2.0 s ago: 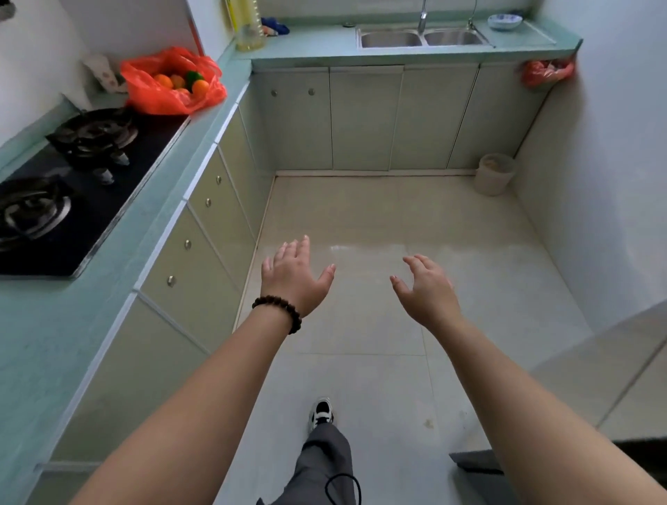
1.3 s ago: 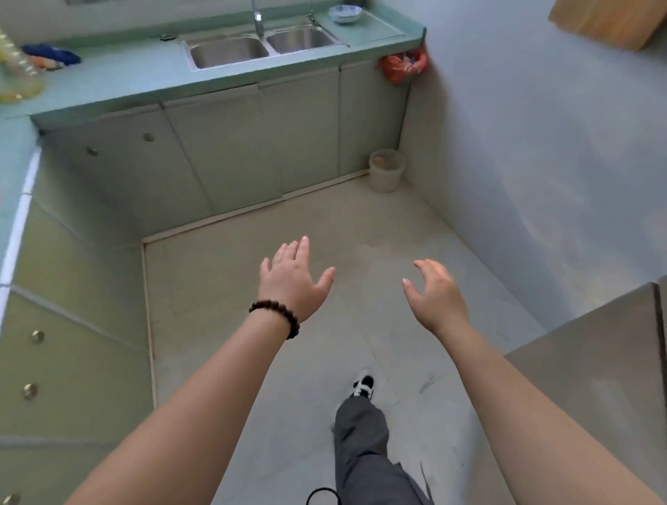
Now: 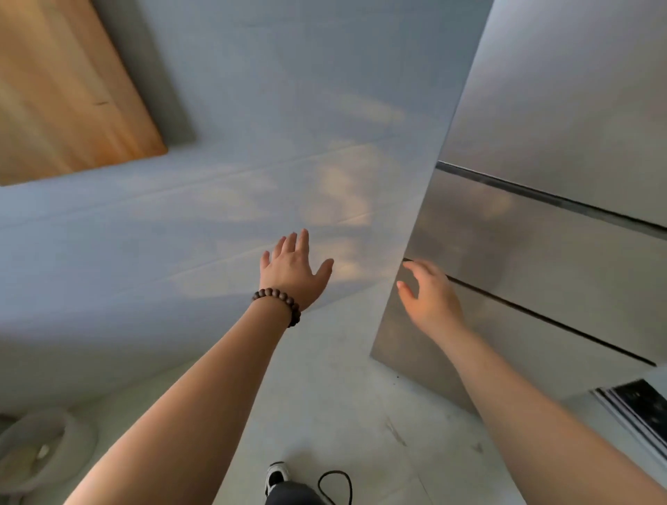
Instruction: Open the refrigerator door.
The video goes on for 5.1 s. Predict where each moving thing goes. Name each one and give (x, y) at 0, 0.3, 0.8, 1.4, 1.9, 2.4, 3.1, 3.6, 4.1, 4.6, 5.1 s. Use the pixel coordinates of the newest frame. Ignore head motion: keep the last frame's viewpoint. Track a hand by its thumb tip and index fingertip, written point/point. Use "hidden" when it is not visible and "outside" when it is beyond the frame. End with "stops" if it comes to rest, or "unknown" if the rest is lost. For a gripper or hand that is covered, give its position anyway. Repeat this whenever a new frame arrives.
upper refrigerator door: (584, 94) (584, 94) outside outside outside outside hidden hidden hidden hidden hidden
left hand: (329, 256)/(302, 226) (339, 244)/(319, 210) (338, 198)/(324, 162) (333, 194)/(319, 159) (332, 194)/(325, 153) (422, 238)/(427, 180) (599, 372)/(630, 289) outside outside outside outside
right hand: (402, 283)/(407, 266) (420, 272)/(429, 255) (410, 167)/(414, 144) (438, 139)/(447, 126) (452, 200)/(443, 182) (508, 348)/(508, 315) outside unknown

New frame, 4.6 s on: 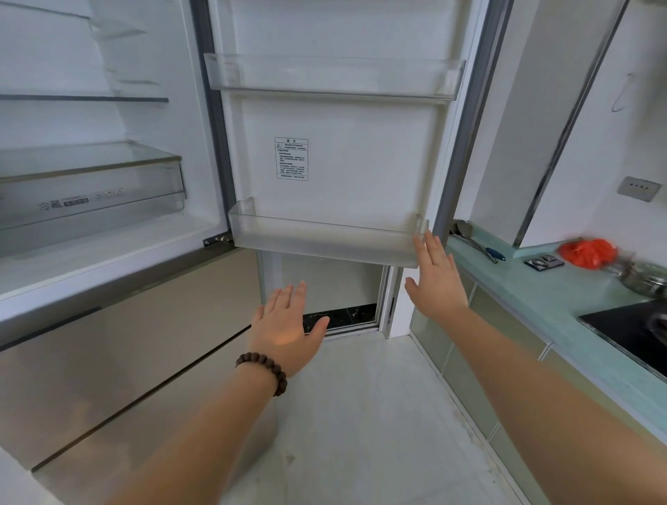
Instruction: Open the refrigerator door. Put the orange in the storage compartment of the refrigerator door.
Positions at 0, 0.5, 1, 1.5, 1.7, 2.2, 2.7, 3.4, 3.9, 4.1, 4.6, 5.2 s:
upper refrigerator door: (342, 125) (363, 168) stops
left hand: (324, 312)/(301, 277) (367, 358)/(350, 315) outside/(476, 457) outside outside unknown
right hand: (411, 274)/(420, 234) (433, 370)/(454, 332) outside unknown

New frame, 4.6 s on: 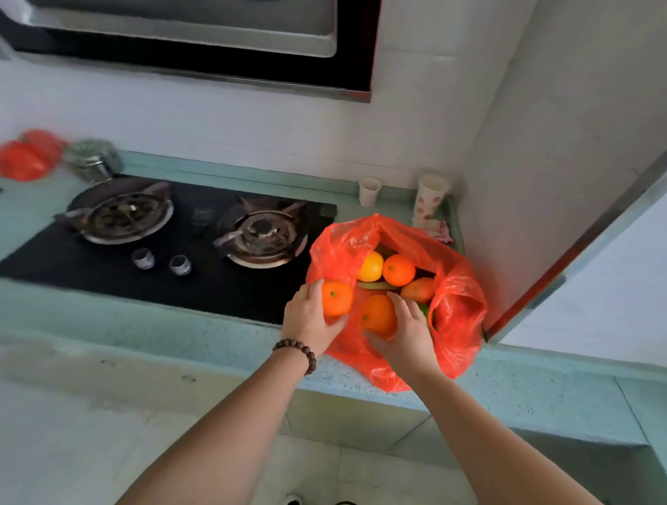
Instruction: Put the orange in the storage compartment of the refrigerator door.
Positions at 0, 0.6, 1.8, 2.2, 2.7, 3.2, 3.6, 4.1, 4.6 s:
small orange: (335, 298) (98, 496) hidden hidden hidden hidden hidden hidden hidden
orange: (378, 314) (203, 427) hidden hidden hidden hidden hidden hidden hidden
left hand: (349, 313)/(322, 278) (128, 502)/(47, 489) unknown
right hand: (363, 329)/(389, 290) (189, 455)/(205, 384) unknown

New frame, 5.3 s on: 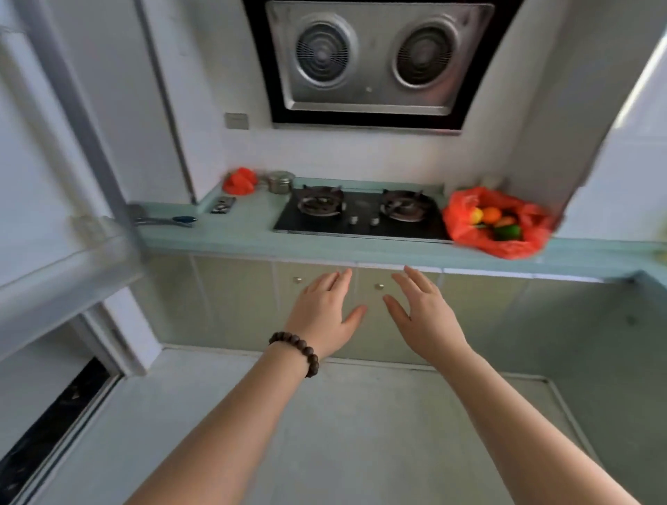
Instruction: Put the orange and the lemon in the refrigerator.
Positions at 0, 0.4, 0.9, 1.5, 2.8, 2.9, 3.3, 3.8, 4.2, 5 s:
orange: (491, 216) (491, 216) (491, 216) (491, 216) (491, 216) (491, 216) (485, 215) (486, 213) (494, 202) (467, 223)
yellow lemon: (475, 216) (475, 216) (475, 216) (475, 216) (475, 216) (475, 216) (472, 214) (471, 211) (479, 200) (446, 224)
left hand: (365, 302)/(348, 265) (501, 306)/(479, 276) (524, 293)/(508, 268) (494, 224)/(484, 210) (477, 212)/(464, 195) (475, 212)/(462, 196) (482, 219)/(473, 200) (479, 214)/(470, 199) (490, 203)/(475, 187) (462, 226)/(439, 211)
right hand: (386, 294)/(394, 270) (528, 316)/(535, 299) (555, 310)/(560, 296) (510, 234)/(514, 225) (489, 204)/(488, 203) (490, 202)/(488, 203) (485, 217)/(481, 200) (485, 214)/(486, 200) (492, 205)/(498, 191) (467, 230)/(469, 211)

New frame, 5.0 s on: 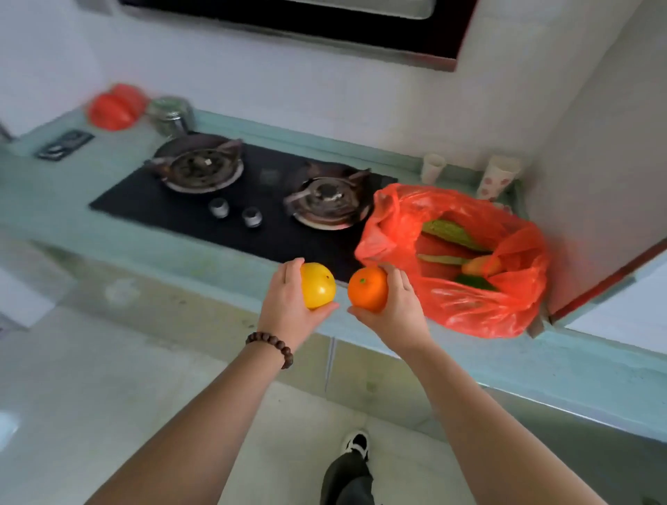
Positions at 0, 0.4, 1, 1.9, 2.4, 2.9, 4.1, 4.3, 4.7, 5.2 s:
orange: (368, 288) (114, 416) outside hidden hidden hidden hidden hidden hidden hidden
yellow lemon: (316, 285) outside hidden hidden hidden hidden hidden hidden hidden hidden
left hand: (338, 304)/(303, 258) (30, 489)/outside unknown
right hand: (349, 311)/(378, 265) (72, 484)/(94, 387) outside unknown

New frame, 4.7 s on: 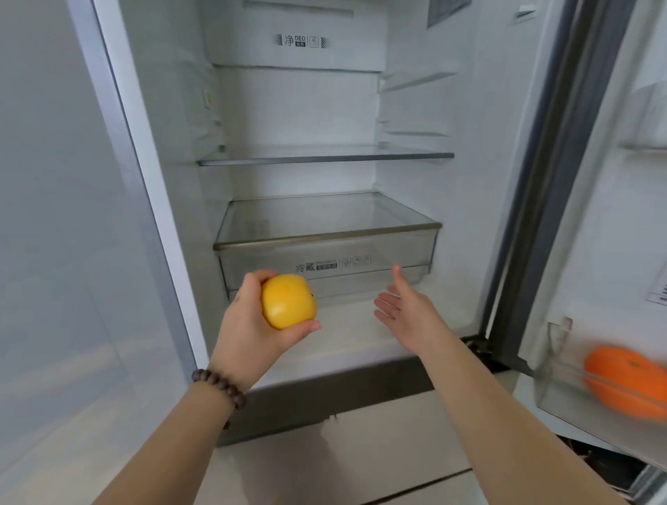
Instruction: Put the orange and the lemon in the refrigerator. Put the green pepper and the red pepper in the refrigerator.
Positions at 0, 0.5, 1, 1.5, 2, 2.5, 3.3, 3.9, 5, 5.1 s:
yellow lemon: (288, 301) (292, 271) (351, 214) (399, 236) (396, 277) (401, 278) (401, 278) (401, 278) hidden hidden
clear plastic refrigerator drawer: (328, 267) (329, 267) (342, 288) (354, 306) (352, 306) (352, 302) (344, 310) (344, 310) hidden hidden
left hand: (321, 328)/(281, 274) (316, 299)/(287, 254) (369, 240)/(346, 190) (395, 260)/(411, 217) (384, 287)/(409, 263) (390, 282)/(409, 244) (435, 265)/(428, 219) outside unknown
right hand: (389, 266)/(386, 288) (402, 245)/(390, 275) (418, 266)/(408, 291) (439, 287)/(429, 308) (443, 289)/(427, 308) (441, 289)/(424, 307) (456, 313)/(442, 323) outside unknown

